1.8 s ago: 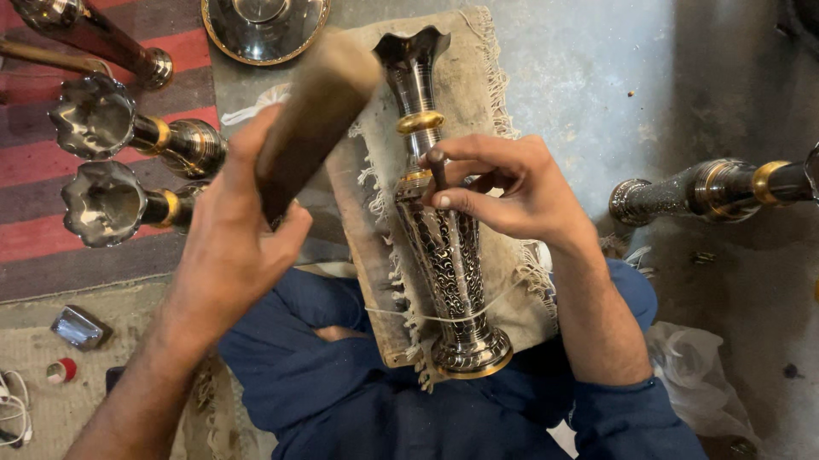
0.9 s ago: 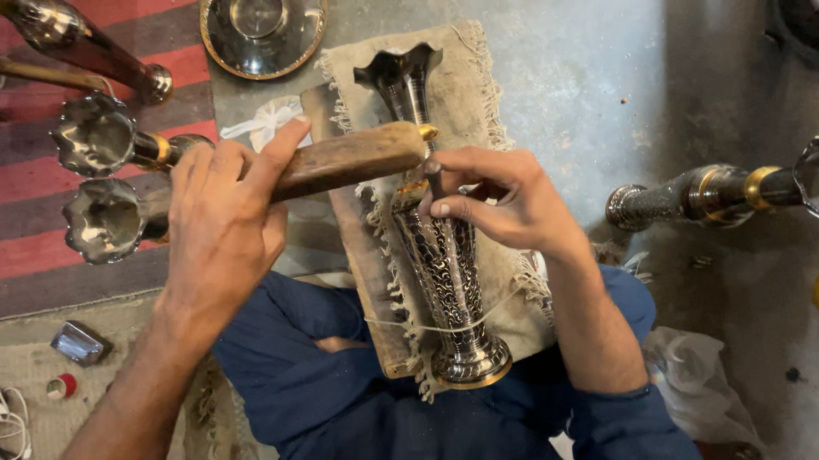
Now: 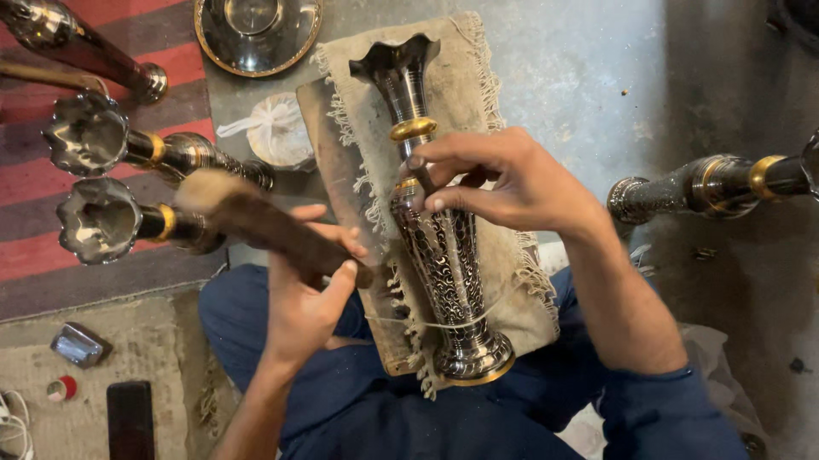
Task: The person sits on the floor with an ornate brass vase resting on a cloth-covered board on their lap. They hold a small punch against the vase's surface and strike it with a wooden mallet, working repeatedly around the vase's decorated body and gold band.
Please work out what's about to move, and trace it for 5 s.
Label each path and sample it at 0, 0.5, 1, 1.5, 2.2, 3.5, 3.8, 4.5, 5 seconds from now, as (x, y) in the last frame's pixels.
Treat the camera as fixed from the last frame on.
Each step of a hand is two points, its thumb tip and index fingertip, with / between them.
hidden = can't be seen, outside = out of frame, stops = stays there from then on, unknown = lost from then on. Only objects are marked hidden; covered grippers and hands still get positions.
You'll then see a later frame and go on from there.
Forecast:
wooden mallet: (269, 230) (282, 208) (308, 192) (284, 166) (301, 191) (302, 200) (266, 239) (320, 316) (320, 316)
small metal punch: (424, 178) (416, 176) (413, 182) (412, 182) (421, 190) (413, 190) (519, 111) (553, 151) (576, 190)
ornate engraved brass vase: (433, 224) (433, 224) (433, 224) (433, 224) (433, 224) (433, 224) (433, 224) (442, 209) (448, 213)
left hand: (350, 265)/(316, 213) (285, 252)/(256, 198) (280, 235)/(268, 153) (279, 230)/(254, 145) (269, 223)/(275, 155) (276, 246)/(279, 171) (274, 282)/(254, 234) (531, 345)/(547, 319) (515, 365)/(524, 356)
right hand: (437, 202)/(417, 160) (432, 204)/(408, 159) (428, 203)/(406, 158) (429, 207)/(403, 166) (434, 210)/(406, 168) (431, 209)/(406, 167) (506, 131)/(513, 108) (542, 158)/(543, 137) (558, 205)/(580, 174)

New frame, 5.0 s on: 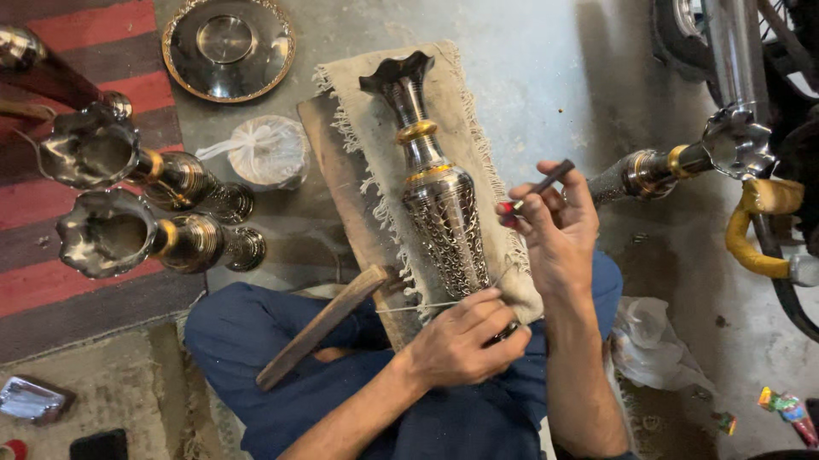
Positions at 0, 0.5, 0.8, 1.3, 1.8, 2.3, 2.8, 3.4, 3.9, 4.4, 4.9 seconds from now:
wooden mallet: (321, 326) (344, 306) (346, 217) (383, 128) (301, 162) (366, 136) (296, 159) (308, 154) (304, 151) (333, 244) (347, 193)
small metal punch: (543, 185) (475, 174) (481, 171) (485, 162) (478, 168) (480, 165) (476, 169) (478, 165) (475, 162) (470, 159) (454, 160)
left hand: (511, 348)/(519, 336) (342, 338)/(337, 305) (340, 272)/(324, 214) (330, 169)/(377, 76) (326, 156)/(371, 98) (320, 184)/(351, 91) (301, 145)/(358, 92) (304, 160)/(363, 97) (313, 155)/(360, 95) (389, 275)/(367, 230) (336, 251)/(320, 199)
right hand: (530, 199)/(544, 172) (463, 187)/(474, 152) (468, 184)/(489, 151) (470, 176)/(490, 146) (464, 178)/(484, 146) (466, 178)/(483, 146) (465, 179)/(483, 146) (468, 179)/(481, 142) (467, 178)/(480, 143) (466, 178)/(463, 141) (456, 180)/(449, 139)

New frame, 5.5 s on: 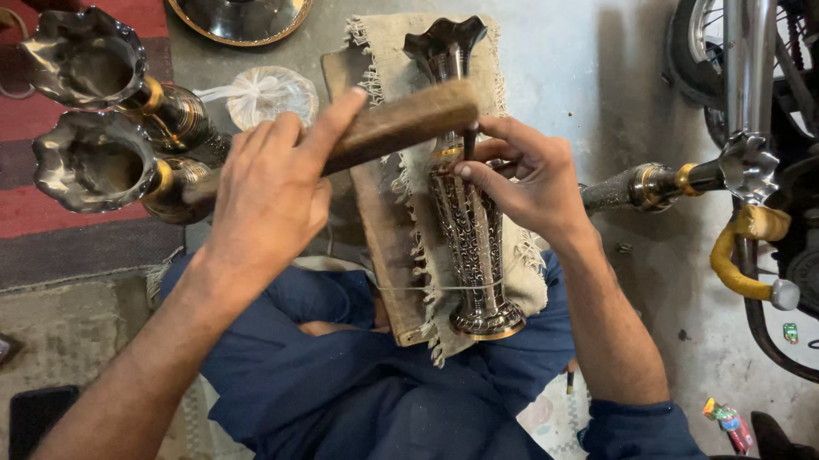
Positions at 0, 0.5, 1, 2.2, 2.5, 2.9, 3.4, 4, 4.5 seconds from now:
wooden mallet: (352, 143) (365, 130) (357, 132) (346, 92) (318, 147) (320, 184) (311, 130) (349, 155) (345, 146)
small metal punch: (468, 146) (466, 147) (463, 146) (459, 147) (505, 128) (450, 156) (455, 155) (451, 157) (448, 157)
left hand: (330, 185)/(351, 92) (321, 171)/(353, 92) (328, 172)/(343, 85) (315, 147)/(318, 54) (325, 214)/(309, 143) (356, 242)/(335, 201) (328, 200)/(298, 125) (329, 200)/(325, 122) (326, 204)/(335, 130)
right hand: (468, 168)/(469, 121) (466, 171)/(468, 123) (463, 173)/(460, 125) (462, 169)/(462, 128) (485, 152)/(486, 118) (455, 178)/(448, 135) (458, 178)/(455, 132) (457, 182)/(449, 137) (455, 182)/(448, 138)

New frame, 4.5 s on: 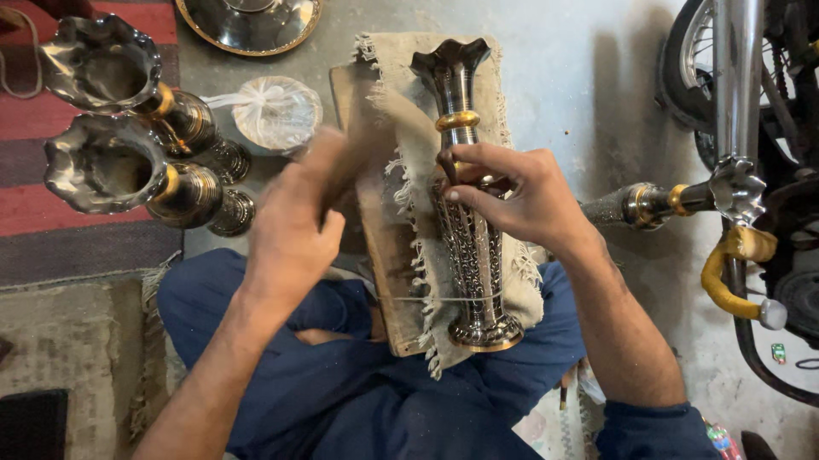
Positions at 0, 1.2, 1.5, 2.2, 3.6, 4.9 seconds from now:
wooden mallet: (348, 156) (327, 143) (339, 139) (327, 278) (285, 229) (331, 184)
small metal punch: (449, 170) (445, 172) (454, 167) (546, 143) (437, 173) (436, 174)
left hand: (327, 212)/(339, 140) (326, 200)/(325, 124) (328, 200)/(325, 120) (310, 314)/(326, 256) (316, 286)/(292, 241) (298, 228)/(317, 148)
right hand: (455, 194)/(450, 151) (454, 190)/(446, 152) (454, 189)/(453, 149) (536, 153)/(541, 121) (442, 193)/(430, 151) (445, 198)/(433, 156)

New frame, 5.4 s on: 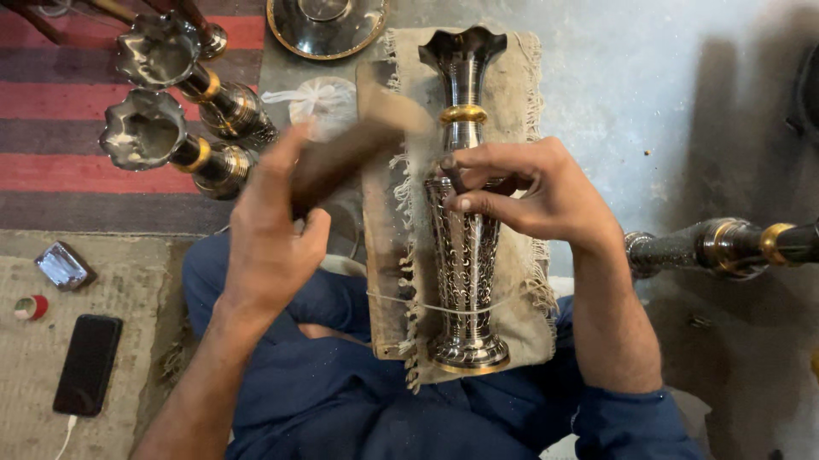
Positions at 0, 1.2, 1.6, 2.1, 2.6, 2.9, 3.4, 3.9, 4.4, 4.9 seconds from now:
wooden mallet: (339, 156) (331, 140) (321, 143) (308, 188) (336, 238) (345, 235) (366, 214) (353, 198) (355, 188) (354, 211)
small metal punch: (454, 178) (470, 170) (450, 176) (495, 173) (458, 193) (458, 196) (459, 203) (457, 201) (465, 202) (471, 210)
left hand: (321, 205)/(305, 121) (329, 208)/(312, 118) (320, 207)/(299, 122) (338, 242)/(316, 191) (341, 281)/(317, 227) (345, 278)/(322, 224) (336, 253)/(342, 182) (331, 245)/(311, 171) (339, 242)/(318, 172) (326, 241)/(339, 174)
right hand: (464, 205)/(454, 159) (471, 197)/(463, 154) (460, 196)/(446, 155) (489, 197)/(476, 170) (472, 215)/(454, 185) (471, 219)/(452, 186) (467, 223)/(455, 195) (472, 224)/(457, 197) (478, 227)/(462, 206) (482, 227)/(462, 209)

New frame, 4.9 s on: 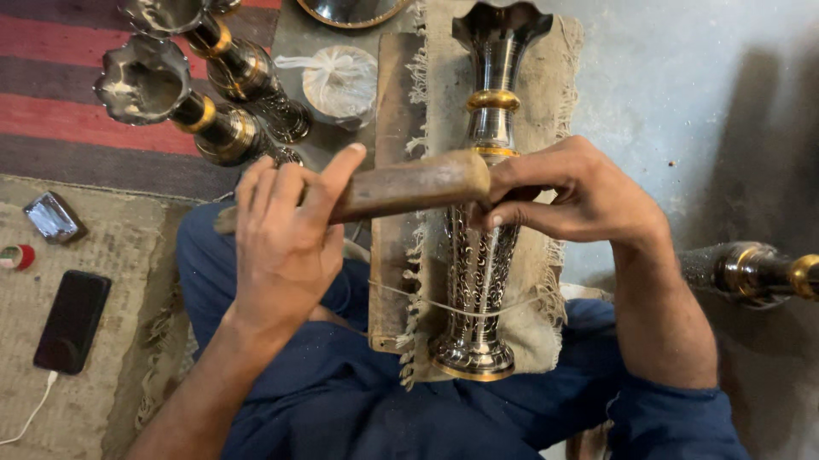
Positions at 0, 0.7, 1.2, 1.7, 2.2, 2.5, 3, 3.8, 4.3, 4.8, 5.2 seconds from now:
wooden mallet: (365, 194) (350, 192) (329, 157) (307, 199) (326, 257) (285, 285) (285, 285) (337, 248) (371, 124) (368, 106) (371, 108)
small metal punch: (485, 204) (483, 198) (487, 185) (460, 203) (576, 185) (647, 128) (597, 269) (525, 210) (536, 205) (540, 201) (533, 200)
left hand: (329, 221)/(350, 151) (326, 206)/(332, 136) (349, 219)/(307, 131) (327, 225)/(285, 151) (306, 295)/(325, 249) (401, 302)/(409, 269) (498, 380)/(513, 377) (338, 291)/(346, 258) (365, 175)/(415, 95) (353, 162)/(396, 64) (362, 155)/(401, 64)
right hand: (494, 225)/(476, 202) (495, 219)/(475, 190) (490, 209)/(482, 170) (482, 220)/(456, 187) (541, 216)/(561, 189) (599, 124)/(616, 133) (595, 269)/(595, 254) (512, 229)/(534, 187) (519, 220)/(536, 189) (524, 214)/(545, 181) (515, 217)/(537, 181)

